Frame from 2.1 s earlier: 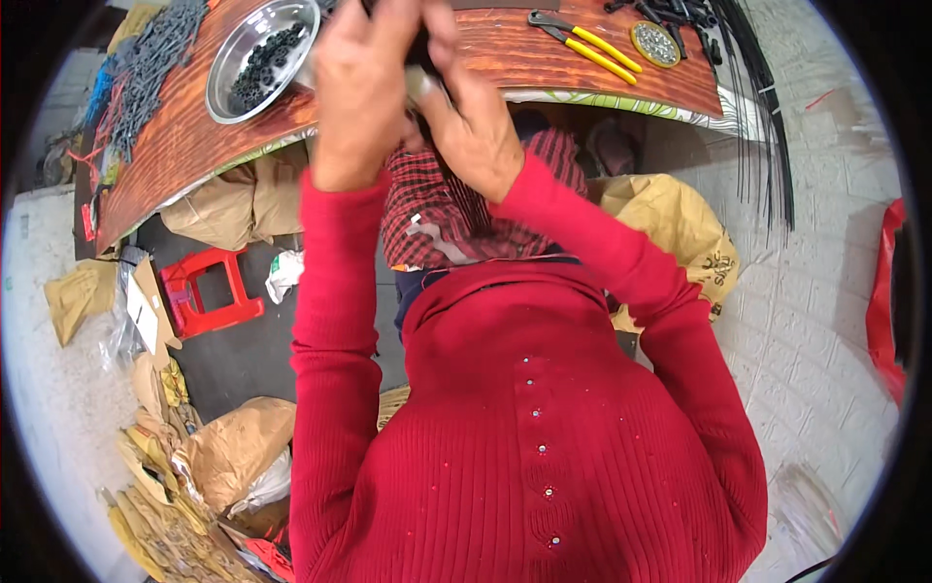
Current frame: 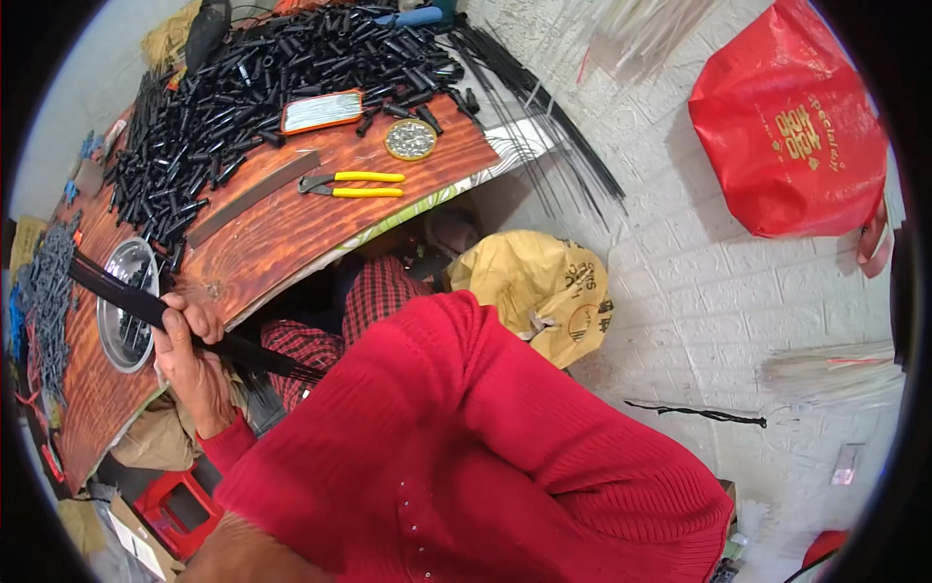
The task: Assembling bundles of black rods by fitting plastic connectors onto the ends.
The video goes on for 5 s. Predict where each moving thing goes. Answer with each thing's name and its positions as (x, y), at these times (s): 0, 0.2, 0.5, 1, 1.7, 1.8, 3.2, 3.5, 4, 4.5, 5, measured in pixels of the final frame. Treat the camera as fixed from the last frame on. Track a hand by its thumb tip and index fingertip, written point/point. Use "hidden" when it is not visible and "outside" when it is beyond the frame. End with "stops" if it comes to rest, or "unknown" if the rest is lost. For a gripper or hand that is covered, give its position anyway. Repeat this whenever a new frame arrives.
bundle of black rods: (197, 332) (199, 339) (214, 324) (211, 290) (220, 281) (224, 283) (428, 475) (428, 475) (410, 450) (397, 431) (396, 433)
left hand: (168, 310)/(178, 298) (175, 315)/(182, 308) (194, 297)/(211, 281) (215, 275)/(235, 259) (200, 248)/(237, 240) (214, 245)/(242, 232) (334, 329)/(354, 303) (346, 344)/(366, 308) (274, 300)/(284, 272) (281, 277)/(286, 264) (274, 280)/(279, 267)

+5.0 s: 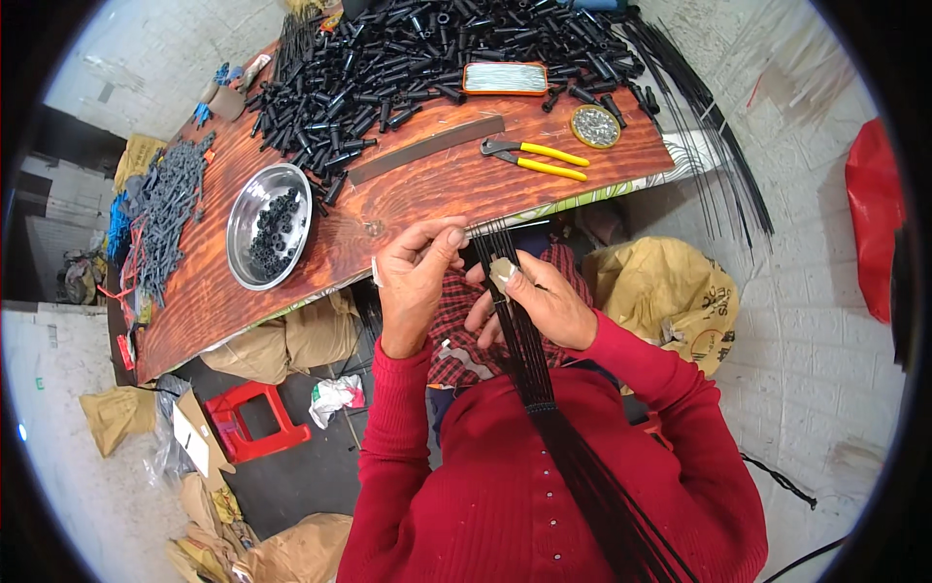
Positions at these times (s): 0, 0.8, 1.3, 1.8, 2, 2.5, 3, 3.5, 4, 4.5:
left hand: (456, 232)/(461, 220) (463, 237)/(461, 229) (461, 237)/(459, 228) (457, 237)/(456, 227) (457, 235)/(456, 226) (453, 230)/(455, 224) (455, 234)/(459, 228) (402, 128)/(398, 119) (398, 122)/(400, 122) (395, 129)/(390, 119)
right hand: (507, 264)/(476, 275) (506, 262)/(479, 266) (497, 263)/(476, 262) (489, 257)/(471, 258) (486, 260)/(470, 260) (481, 260)/(471, 258) (486, 264)/(477, 258) (497, 246)/(492, 252) unknown

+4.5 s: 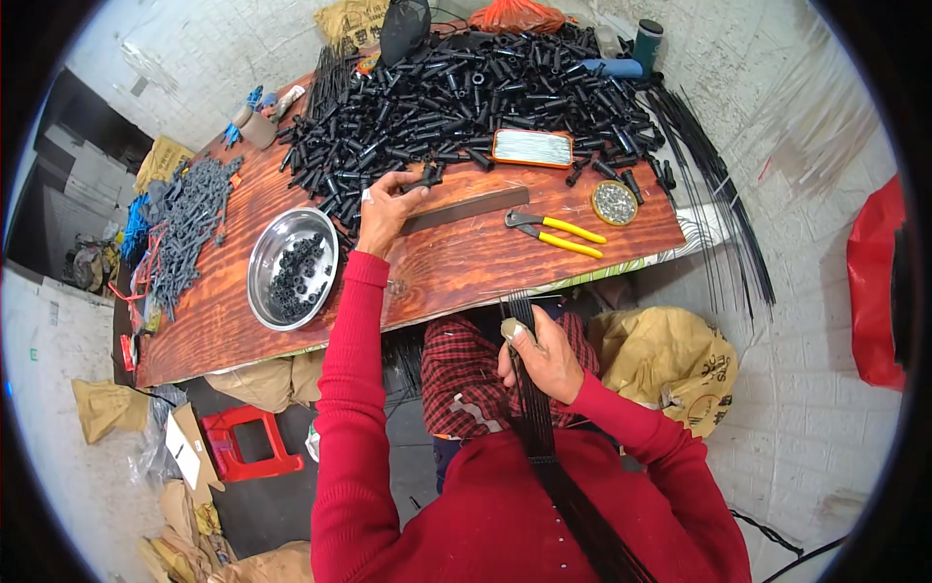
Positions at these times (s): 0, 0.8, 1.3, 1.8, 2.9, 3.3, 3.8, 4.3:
flared black plastic connector: (417, 184) hidden hidden (414, 223) (438, 292) (444, 295) (436, 303) (438, 320)
short black plastic connector: hidden hidden (430, 170) (437, 232) (470, 296) (477, 299) stops
left hand: (422, 190)/(417, 178) (423, 178)/(411, 173) (438, 170)/(422, 167) (440, 230)/(438, 227) (467, 302)/(477, 287) (471, 301)/(484, 290) (466, 307)/(484, 295) (473, 332)/(471, 296)
right hand: (512, 324)/(505, 324) (516, 318)/(511, 322) (522, 314)/(515, 317) (514, 323)/(508, 326) (505, 337)/(497, 336) (503, 340)/(490, 332) (497, 346)/(484, 338) (496, 345)/(489, 335)

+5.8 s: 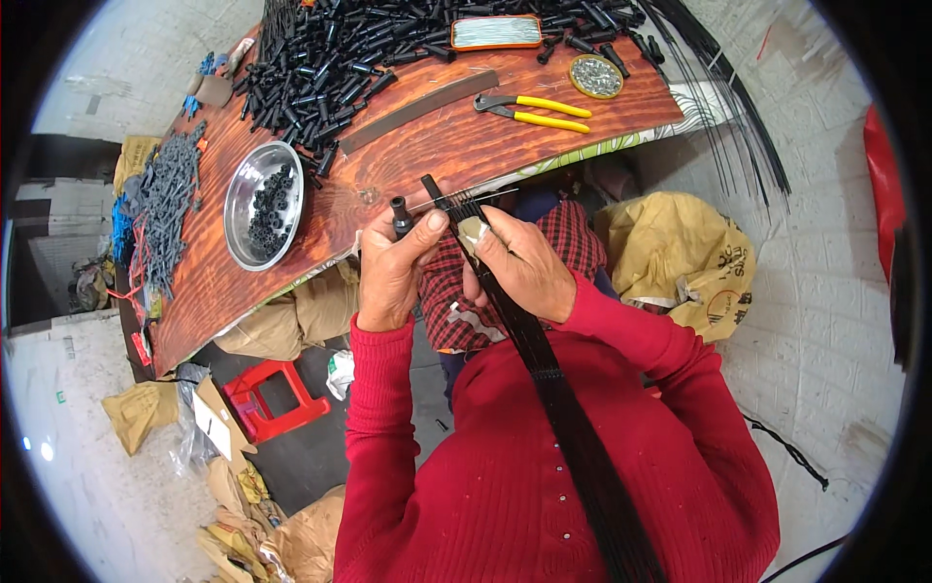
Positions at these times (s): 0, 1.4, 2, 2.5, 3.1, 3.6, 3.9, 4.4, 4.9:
flared black plastic connector: (400, 217) (391, 217) (394, 226) (389, 220) (385, 224) (402, 218) (406, 207) (423, 206) (423, 211)
short black plastic connector: (434, 192) (427, 194) (428, 198) (430, 196) (427, 200) (440, 194) (440, 184) (451, 189) (454, 190)
left hand: (441, 214)/(442, 187) (431, 217)/(431, 189) (435, 225)/(438, 196) (434, 223)/(434, 190) (430, 223)/(429, 193) (439, 217)/(442, 190) (437, 205)/(440, 182) (452, 210)/(456, 195) (453, 210)/(460, 197)
right hand: (471, 227)/(454, 229) (465, 238)/(486, 248) (467, 243)/(458, 246) (469, 231)/(448, 232) (470, 229)/(442, 243) (478, 222)/(442, 223) (473, 210)/(443, 211) (476, 216)/(454, 207) (475, 216)/(455, 210)

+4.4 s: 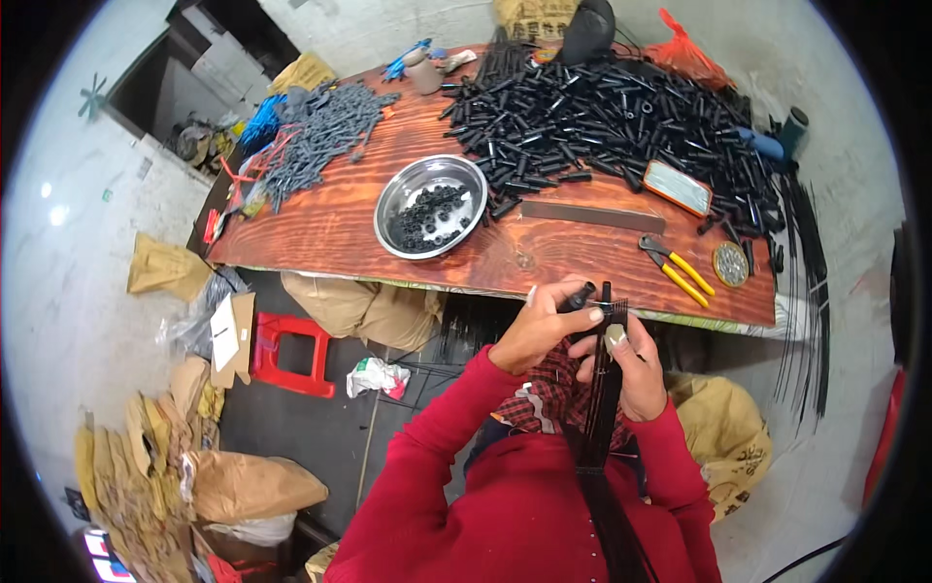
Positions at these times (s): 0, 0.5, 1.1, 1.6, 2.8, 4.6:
flared black plastic connector: (578, 297) (580, 302) (559, 279) (557, 257) (576, 275) (567, 279)
short black plastic connector: (606, 297) (610, 300) (604, 296) (585, 302) (582, 309) (574, 314)
left hand: (600, 313)/(604, 303) (604, 315)/(610, 307) (568, 295)/(581, 271) (559, 265)/(571, 239) (579, 287)/(591, 262) (567, 289)/(580, 268)
right hand: (617, 328)/(596, 311) (617, 328)/(598, 314) (611, 325)/(589, 313) (597, 331)/(575, 318) (595, 329)/(574, 323) (592, 333)/(570, 330)

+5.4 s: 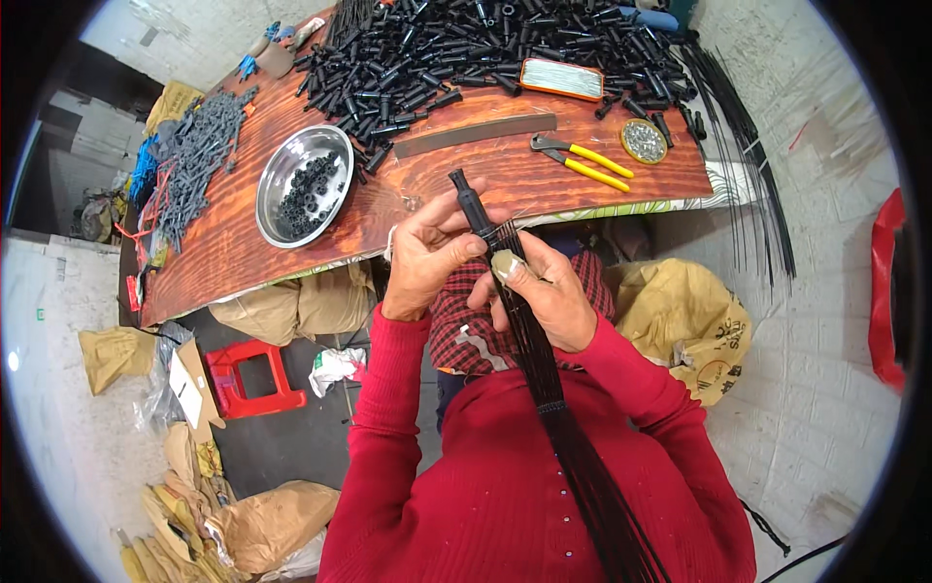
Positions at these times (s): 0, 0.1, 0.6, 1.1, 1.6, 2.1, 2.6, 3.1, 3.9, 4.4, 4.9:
bundle of black rods: (550, 407) (551, 409) (546, 410) (555, 390) (551, 347) (527, 266) (449, 246) (437, 248) (450, 232) (435, 243) (423, 247)
flared black plastic connector: (470, 203) (470, 205) (477, 207) (519, 173) (524, 171) (501, 114) (435, 117) (427, 119) (410, 123) (396, 145) (393, 152)
short black plastic connector: (488, 236) (488, 238) (493, 240) (532, 205) hidden hidden hidden hidden hidden hidden hidden
left hand: (486, 245)/(478, 183) (488, 248)/(479, 183) (492, 249)/(487, 184) (474, 299)/(472, 219) (579, 449)/(626, 400) (531, 314)/(543, 313) (441, 212)/(433, 186) (401, 192)/(381, 175) (375, 180)/(382, 149) (394, 187)/(392, 163) (398, 194)/(394, 172)
right hand: (503, 256)/(480, 249) (507, 256)/(480, 250) (509, 255)/(487, 254) (542, 232)/(528, 228) (546, 208)/(536, 209) (518, 165)/(505, 166) (455, 162)/(447, 157) (428, 175)/(423, 144) (451, 186)/(447, 144) (439, 210)/(430, 169) (438, 216)/(426, 161)

